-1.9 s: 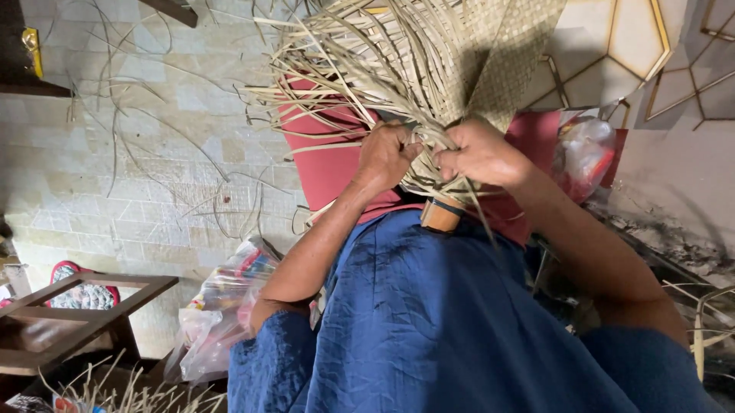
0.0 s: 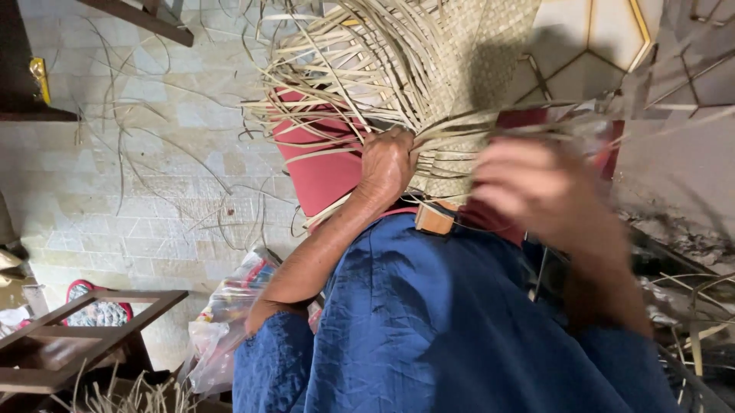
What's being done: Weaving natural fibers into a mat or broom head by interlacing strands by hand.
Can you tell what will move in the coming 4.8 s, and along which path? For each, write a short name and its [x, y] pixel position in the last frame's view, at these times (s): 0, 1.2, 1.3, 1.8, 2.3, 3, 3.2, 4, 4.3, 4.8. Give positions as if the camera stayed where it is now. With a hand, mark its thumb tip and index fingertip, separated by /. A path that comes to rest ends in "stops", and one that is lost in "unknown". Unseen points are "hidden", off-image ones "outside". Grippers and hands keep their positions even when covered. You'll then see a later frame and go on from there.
left hand: [414, 152]/[408, 153] [417, 170]/[415, 151] [417, 169]/[415, 149] [413, 168]/[416, 149] [410, 159]/[408, 143] [144, 135]/[80, 155] [311, 121]/[280, 111] [397, 160]/[385, 164] [391, 161]/[394, 162] [389, 159]/[389, 161]
right hand: [492, 178]/[491, 155] [419, 145]/[414, 144] [418, 146]/[414, 140] [421, 150]/[411, 139] [421, 154]/[414, 147] [424, 133]/[414, 114] [442, 107]/[439, 87] [441, 106]/[436, 97] [438, 110]/[433, 98] [391, 137]/[389, 132]

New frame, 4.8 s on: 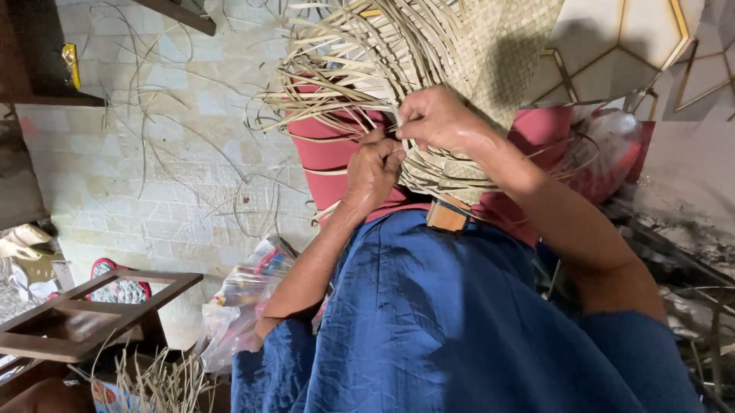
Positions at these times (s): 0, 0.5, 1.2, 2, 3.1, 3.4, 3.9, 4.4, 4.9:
left hand: [401, 154]/[401, 156] [404, 155]/[410, 153] [410, 155]/[409, 157] [414, 153]/[405, 160] [418, 145]/[405, 158] [420, 151]/[409, 155] [419, 147]/[414, 154] [424, 142]/[417, 154] [426, 143]/[419, 150]
right hand: [403, 131]/[402, 127] [429, 174]/[425, 165] [422, 163]/[434, 166] [418, 130]/[415, 125] [434, 160]/[435, 158] [428, 130]/[419, 129] [424, 136]/[434, 133] [441, 148]/[451, 144] [433, 131]/[438, 139]

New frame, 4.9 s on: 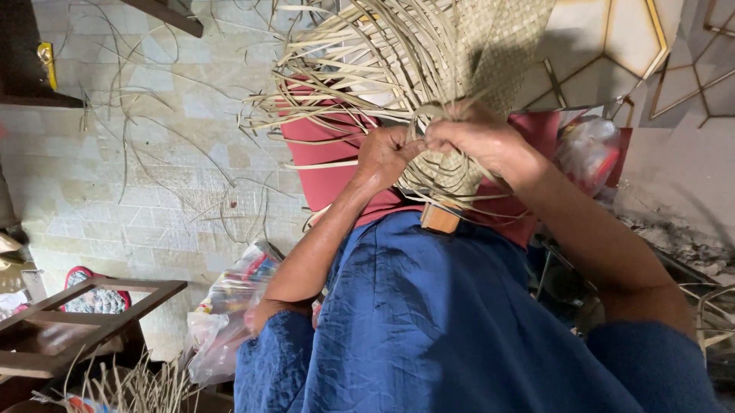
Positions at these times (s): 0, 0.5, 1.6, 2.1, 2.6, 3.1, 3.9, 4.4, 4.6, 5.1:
left hand: [420, 145]/[413, 151] [425, 145]/[412, 155] [427, 142]/[421, 149] [426, 136]/[406, 157] [366, 58]/[377, 67] [375, 118]/[373, 120] [422, 143]/[426, 124] [272, 156]/[256, 186] [207, 151]/[171, 146] [430, 142]/[423, 142]
right hand: [428, 132]/[432, 140] [425, 97]/[433, 106] [491, 110]/[514, 100] [461, 159]/[452, 154] [469, 179]/[472, 181] [435, 139]/[427, 136] [437, 144]/[438, 135] [431, 136]/[427, 126] [446, 114]/[438, 96] [451, 112]/[443, 98]

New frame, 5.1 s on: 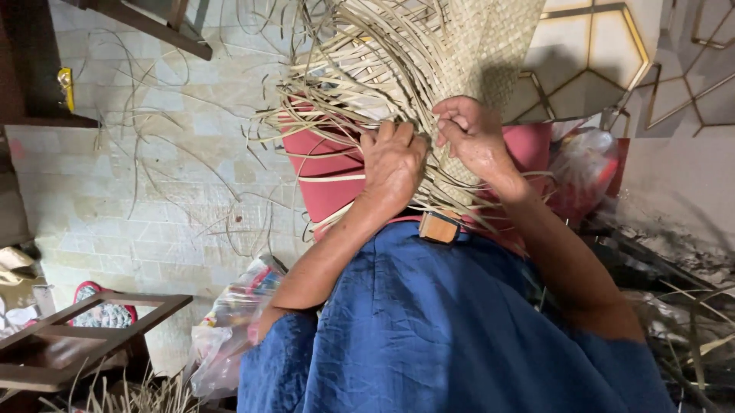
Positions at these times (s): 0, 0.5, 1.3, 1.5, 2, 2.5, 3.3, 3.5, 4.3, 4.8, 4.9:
left hand: [424, 153]/[417, 153] [398, 164]/[395, 162] [398, 161]/[405, 159] [406, 162]/[406, 162] [407, 160]/[409, 160] [406, 162]/[397, 170] [408, 157]/[398, 165] [410, 157]/[399, 165] [412, 156]/[403, 164] [412, 156]/[407, 163] [413, 155]/[409, 163]
right hand: [442, 123]/[435, 111] [442, 123]/[435, 110] [420, 178]/[428, 179] [415, 175]/[420, 175] [416, 168]/[422, 167] [412, 124]/[402, 120] [419, 160]/[438, 162] [420, 168]/[434, 167] [425, 158]/[424, 163] [419, 136]/[417, 139] [419, 144]/[418, 143]

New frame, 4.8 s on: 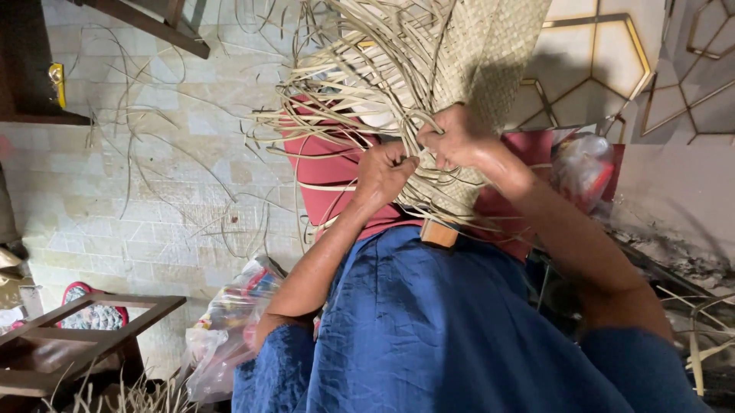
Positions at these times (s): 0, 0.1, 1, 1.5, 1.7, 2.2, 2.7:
left hand: [414, 159]/[409, 166] [415, 159]/[411, 166] [420, 158]/[417, 161] [418, 154]/[418, 161] [422, 154]/[418, 163] [427, 150]/[414, 165] [427, 147]/[407, 164]
right hand: [423, 139]/[420, 143] [422, 148]/[421, 147] [433, 144]/[437, 149] [426, 134]/[433, 142] [425, 129]/[431, 134] [452, 147]/[472, 147] [456, 181]/[445, 176]

